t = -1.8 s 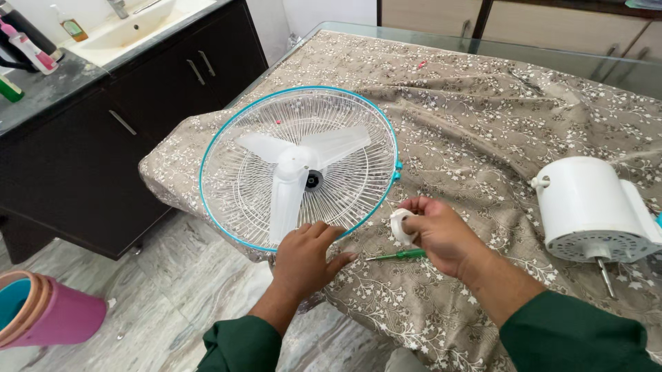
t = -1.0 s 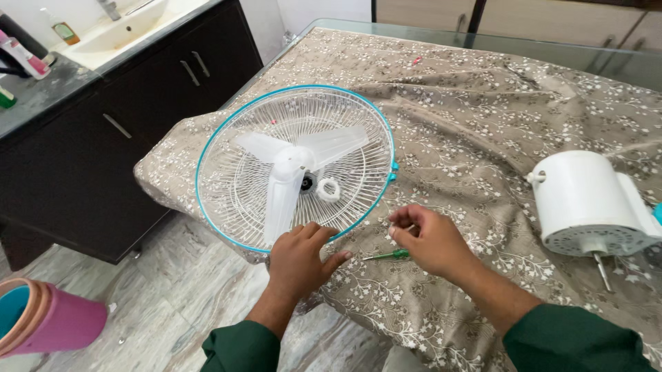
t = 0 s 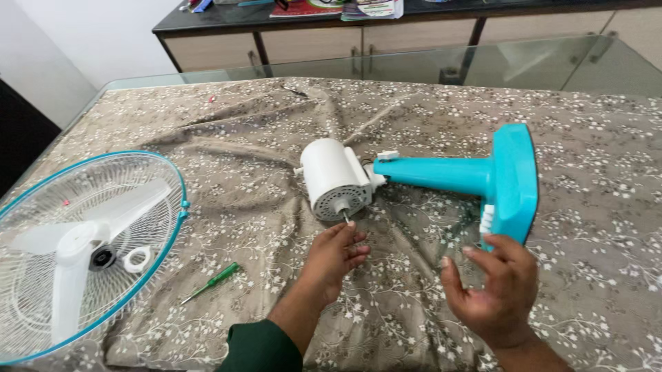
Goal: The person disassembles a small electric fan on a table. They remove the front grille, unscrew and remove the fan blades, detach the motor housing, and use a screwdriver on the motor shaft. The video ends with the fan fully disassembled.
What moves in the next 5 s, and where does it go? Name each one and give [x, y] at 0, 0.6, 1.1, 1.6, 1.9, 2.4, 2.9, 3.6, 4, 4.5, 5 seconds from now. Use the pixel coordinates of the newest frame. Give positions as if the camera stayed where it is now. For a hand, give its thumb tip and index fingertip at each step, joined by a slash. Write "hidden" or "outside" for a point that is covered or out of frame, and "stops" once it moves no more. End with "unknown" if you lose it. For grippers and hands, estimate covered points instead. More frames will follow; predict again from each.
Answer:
turquoise fan stand with white motor: [434, 174] [454, 177] [449, 175] [462, 170] [462, 168] [460, 169] [456, 168] [454, 168] [455, 170] [458, 170] [461, 169]
white-headed wing bolt: [388, 155] [388, 155] [388, 155] [394, 164] [397, 169] [398, 169] [395, 172] [393, 168] [398, 170] stops
left hand: [350, 224]/[354, 225] [330, 223]/[341, 227] [332, 205]/[318, 218] [381, 200]/[377, 172] [385, 200]/[379, 171] [385, 207]/[379, 171] stops
right hand: [445, 257]/[470, 245] [529, 237]/[562, 220] [457, 239]/[473, 224] [391, 191]/[385, 169] [394, 180]/[407, 165] [398, 178]/[404, 163] [402, 168]/[394, 166] [407, 168]/[402, 165] [394, 180]/[396, 169] [396, 175]/[399, 163] [410, 163]/[408, 161]

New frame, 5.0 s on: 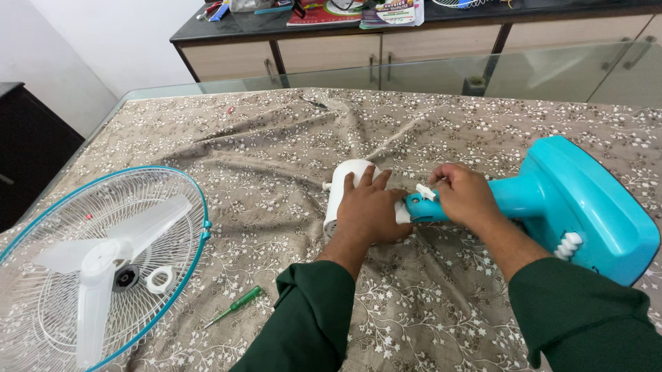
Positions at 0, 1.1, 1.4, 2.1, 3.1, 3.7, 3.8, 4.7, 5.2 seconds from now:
turquoise fan stand with white motor: [496, 197] [492, 198] [489, 199] [488, 199] [502, 198] [485, 197] [477, 198] stops
white-headed wing bolt: [425, 192] [424, 191] [423, 193] [421, 196] hidden [438, 208] [430, 220] [252, 268] [245, 276]
green screwdriver: [235, 306] [235, 306] [235, 306] [235, 306] [235, 306] [235, 306] [235, 306] [244, 299] [250, 296]
left hand: [408, 233]/[405, 193] [408, 233]/[405, 192] [408, 233]/[402, 193] [408, 232]/[404, 193] [408, 232]/[402, 194] [411, 217]/[409, 188] [408, 226]/[408, 203] [247, 277]/[248, 270] [255, 296]/[250, 285]
right hand: [435, 185]/[433, 181] [422, 202]/[419, 184] [426, 199]/[414, 191] [417, 203]/[417, 192] [431, 181]/[426, 177] [432, 216]/[434, 206] [423, 230]/[425, 221] [354, 304]/[343, 274] [363, 308]/[362, 293]

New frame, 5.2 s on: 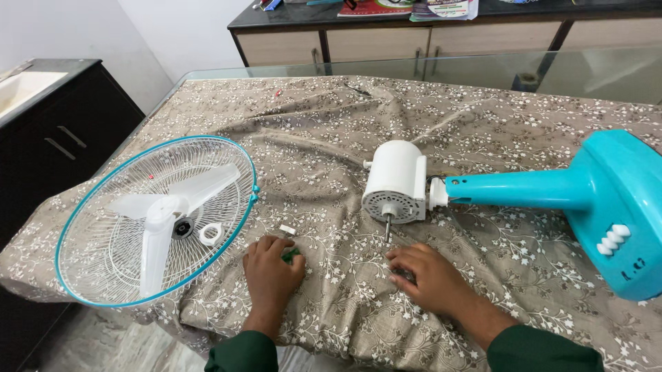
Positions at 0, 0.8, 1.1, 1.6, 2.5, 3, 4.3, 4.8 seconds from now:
turquoise fan stand with white motor: [512, 189] [512, 189] [512, 189] [512, 189] [533, 185] [543, 186] [533, 184] [532, 183]
green screwdriver: [290, 254] [382, 294] [436, 292] [492, 262] [588, 251] [499, 268] [429, 247] [423, 233]
left hand: [294, 256]/[289, 246] [381, 296]/[396, 301] [420, 350]/[435, 348] [413, 308]/[405, 277] [415, 241]/[422, 249] [416, 258]/[417, 256] [412, 231]/[414, 241] [418, 237]/[424, 250]
right hand: [394, 279]/[393, 266] [411, 279]/[398, 289] [424, 278]/[413, 290] [485, 255]/[475, 266] [578, 245]/[568, 245] [495, 259]/[480, 247] [428, 250]/[424, 245] [426, 244]/[426, 241]

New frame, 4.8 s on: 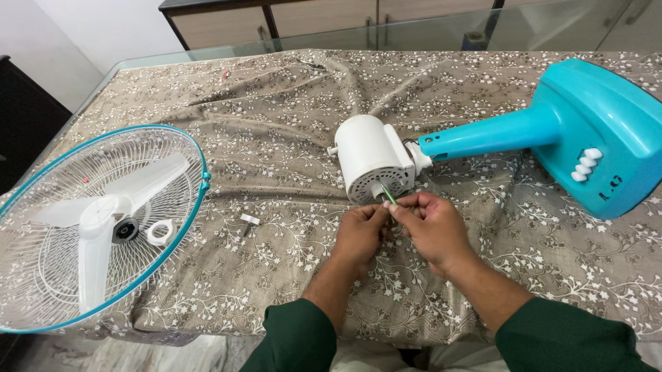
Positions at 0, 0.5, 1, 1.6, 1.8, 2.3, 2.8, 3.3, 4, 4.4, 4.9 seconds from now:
turquoise fan stand with white motor: [491, 133] [488, 131] [481, 133] stops
green screwdriver: [391, 199] [388, 198] [385, 199] [388, 197] [393, 208] [388, 205] [390, 198] [386, 197] [392, 222] [388, 215] [387, 217]
left hand: [388, 206]/[395, 218] [387, 206]/[398, 216] [387, 208]/[396, 221] [387, 209]/[392, 227] [386, 208]/[395, 220] [386, 210]/[395, 223] [387, 209]/[394, 227] [377, 189]/[377, 201] [380, 186]/[382, 203] [365, 188]/[362, 144] [371, 189]/[373, 149]
right hand: [396, 211]/[395, 208] [390, 206]/[398, 208] [390, 197]/[392, 216] [387, 203]/[405, 213] [389, 195]/[393, 213] [389, 194]/[389, 213] [388, 201]/[406, 207] [392, 199]/[406, 203] [394, 209]/[381, 224] stops

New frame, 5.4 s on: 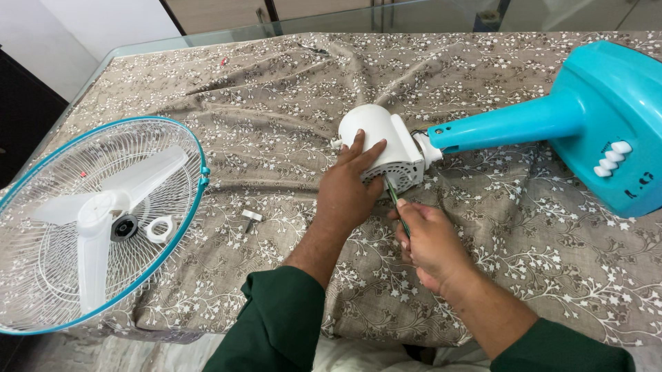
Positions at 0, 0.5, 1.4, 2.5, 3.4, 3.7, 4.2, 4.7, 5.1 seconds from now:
green screwdriver: [398, 209] [404, 196] [395, 191] [379, 221] [381, 219] [382, 215] [382, 221] [382, 207] [378, 205]
left hand: [381, 183]/[385, 141] [376, 186]/[383, 141] [374, 191]/[383, 142] [361, 190]/[349, 183] [361, 188]/[350, 182] [362, 190]/[351, 183] [353, 202]/[370, 136] stops
right hand: [401, 205]/[392, 219] [399, 201]/[412, 204] [404, 211]/[405, 196] [381, 224]/[375, 225] [381, 221]/[379, 219] [382, 220]/[380, 219] [389, 217]/[374, 219] [385, 215]/[380, 215] [378, 214]/[377, 212]

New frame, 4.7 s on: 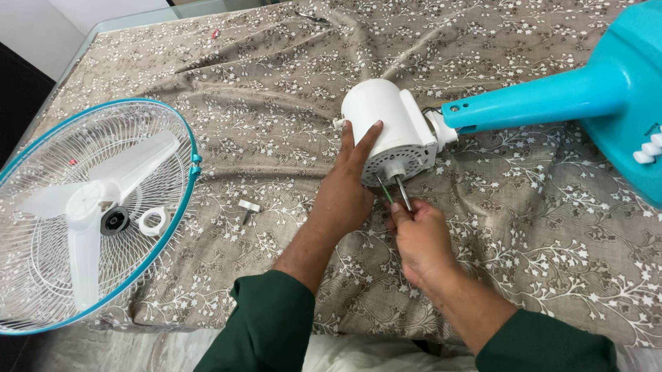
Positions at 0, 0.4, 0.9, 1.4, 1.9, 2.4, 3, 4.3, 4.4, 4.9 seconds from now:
green screwdriver: [389, 197] [385, 196] [388, 193] [388, 208] [383, 207] [381, 204] [381, 200] [377, 205] [378, 211] [381, 206]
left hand: [357, 194]/[379, 124] [360, 197]/[377, 124] [368, 188]/[337, 140] [386, 180]/[385, 191] [376, 176]/[384, 187] [377, 180]/[381, 190] [385, 189]/[386, 194] [381, 195]/[385, 198] [375, 197]/[383, 199] [376, 196]/[376, 192]
right hand: [393, 206]/[388, 206] [385, 206]/[384, 204] [385, 208]/[387, 201] [395, 206]/[390, 207] [392, 219]/[383, 213] [385, 214]/[382, 215] [387, 218]/[387, 217] [384, 224]/[380, 222] [393, 223]/[382, 223] [389, 224]/[384, 219]

